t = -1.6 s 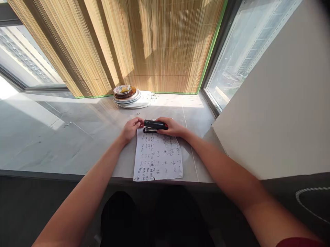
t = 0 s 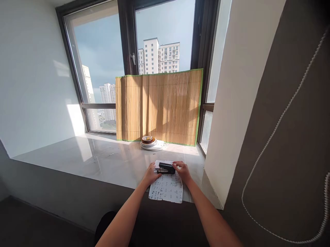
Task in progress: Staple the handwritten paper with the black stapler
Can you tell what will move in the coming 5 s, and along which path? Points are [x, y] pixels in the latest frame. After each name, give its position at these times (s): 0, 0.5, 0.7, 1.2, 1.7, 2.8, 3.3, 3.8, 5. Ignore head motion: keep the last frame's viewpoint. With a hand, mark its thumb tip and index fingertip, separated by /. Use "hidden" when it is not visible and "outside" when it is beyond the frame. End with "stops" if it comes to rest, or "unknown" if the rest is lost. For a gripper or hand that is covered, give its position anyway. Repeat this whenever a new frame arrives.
left hand: [160, 175]/[157, 163] [161, 174]/[157, 163] [159, 170]/[155, 163] [158, 166]/[155, 165] [159, 170]/[158, 168] [162, 175]/[164, 172] [154, 158]/[155, 156] [154, 161]/[156, 162] [158, 166]/[161, 166]
right hand: [173, 165]/[173, 167] [172, 170]/[169, 169] [170, 171]/[166, 172] [171, 169]/[171, 168] [161, 175]/[158, 171] [185, 163]/[184, 162] [187, 165]/[186, 165] [188, 166]/[186, 167] [171, 172]/[170, 165]

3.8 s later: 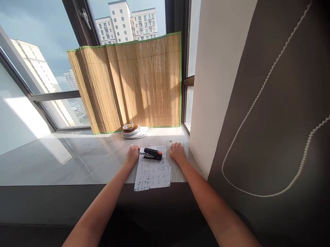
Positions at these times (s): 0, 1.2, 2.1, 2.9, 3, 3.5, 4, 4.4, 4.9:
black stapler: [153, 154] [153, 155] [157, 155] [152, 157] [152, 157] [152, 157] [145, 158] [168, 151] [176, 163]
handwritten paper sheets: [153, 169] [153, 169] [153, 169] [153, 169] [153, 169] [153, 169] [153, 169] [165, 167] [163, 165]
left hand: [137, 150]/[140, 151] [142, 155]/[144, 154] [145, 158]/[145, 157] [136, 152]/[137, 153] [131, 155]/[133, 155] [120, 161]/[123, 160] [122, 161]/[125, 160] [161, 162]/[163, 157] [169, 172]/[171, 162]
right hand: [173, 148]/[171, 149] [155, 158]/[153, 152] [159, 154]/[156, 149] [168, 142]/[166, 140] [164, 143]/[164, 142] [145, 148]/[143, 145] [156, 158]/[150, 151] [180, 149]/[175, 142] [190, 164]/[182, 155]

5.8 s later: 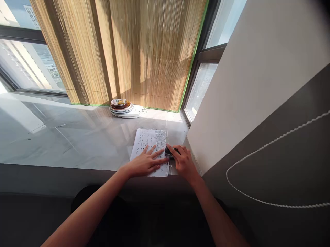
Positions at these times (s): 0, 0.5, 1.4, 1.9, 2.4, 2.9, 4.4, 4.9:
black stapler: [172, 152] [169, 149] [168, 149] [168, 152] [169, 154] [171, 154] [145, 142] [141, 141]
left hand: [160, 167]/[169, 159] [160, 168]/[170, 159] [160, 168]/[169, 159] [159, 169]/[169, 161] [158, 169]/[168, 161] [158, 169]/[167, 162] [135, 132]/[137, 128] [130, 132]/[132, 127]
right hand: [177, 155]/[168, 145] [177, 156]/[165, 146] [174, 156]/[163, 146] [176, 157]/[163, 147] [174, 157]/[162, 146] [174, 159]/[161, 148] [149, 148]/[149, 144] [146, 147]/[145, 142]

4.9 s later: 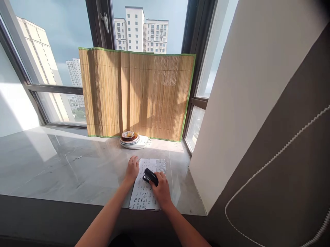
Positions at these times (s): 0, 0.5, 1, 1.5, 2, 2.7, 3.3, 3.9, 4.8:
black stapler: [151, 177] [153, 179] [155, 179] [149, 178] [139, 176] [156, 182] stops
left hand: [138, 163]/[140, 159] [142, 175]/[149, 172] [141, 167]/[144, 168] [130, 164]/[138, 165] unknown
right hand: [153, 181]/[152, 176] [155, 183]/[153, 177] [164, 174]/[160, 175] [152, 180]/[148, 174] [146, 180]/[138, 176] [141, 177]/[135, 172] [173, 159]/[173, 160] [171, 162]/[172, 165] [169, 159]/[169, 164]

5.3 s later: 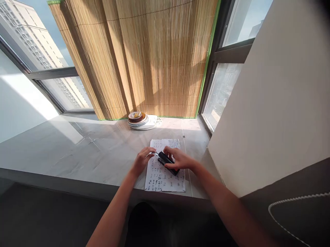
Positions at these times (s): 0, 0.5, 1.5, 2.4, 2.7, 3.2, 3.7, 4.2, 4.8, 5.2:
black stapler: [168, 163] [165, 158] [162, 156] [190, 161] [191, 160] [184, 163] [184, 164] [183, 163] [172, 155] [178, 161]
left hand: [153, 154]/[156, 153] [156, 157]/[158, 155] [154, 157]/[153, 154] [167, 163]/[167, 162] [180, 177]/[179, 165] [181, 179]/[186, 168] [181, 180]/[186, 170] [181, 179]/[186, 170] [167, 170]/[172, 168] [124, 159]/[125, 155]
right hand: [165, 167]/[165, 157] [164, 161]/[162, 156] [164, 155]/[157, 151] [197, 158]/[191, 152] [200, 159]/[191, 152] [191, 163]/[182, 156] [192, 164]/[180, 157] [190, 165]/[178, 158] [177, 154]/[174, 145] [179, 153]/[180, 147]

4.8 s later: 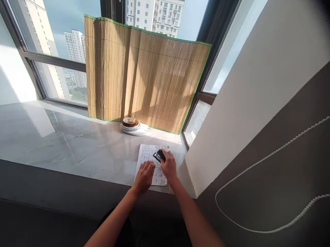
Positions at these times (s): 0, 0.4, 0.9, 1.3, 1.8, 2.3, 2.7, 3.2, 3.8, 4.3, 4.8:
black stapler: [160, 156] [163, 162] [160, 167] stops
left hand: [154, 169]/[158, 168] [113, 158]/[113, 154] [112, 159]/[113, 154] [112, 159]/[113, 155] [115, 159]/[121, 157] [140, 170]/[144, 163] [141, 171]/[144, 163] [141, 169]/[142, 161] [144, 171]/[142, 160] [143, 169]/[142, 165] [142, 167]/[141, 168]
right hand: [163, 158]/[162, 150] [165, 158]/[166, 153] [150, 150]/[150, 145] [136, 147]/[133, 143] [155, 155]/[152, 151] [160, 155]/[158, 155] [159, 167]/[157, 160] [168, 160]/[165, 165] [166, 161]/[169, 168] [168, 159]/[167, 165] [168, 159]/[167, 166]

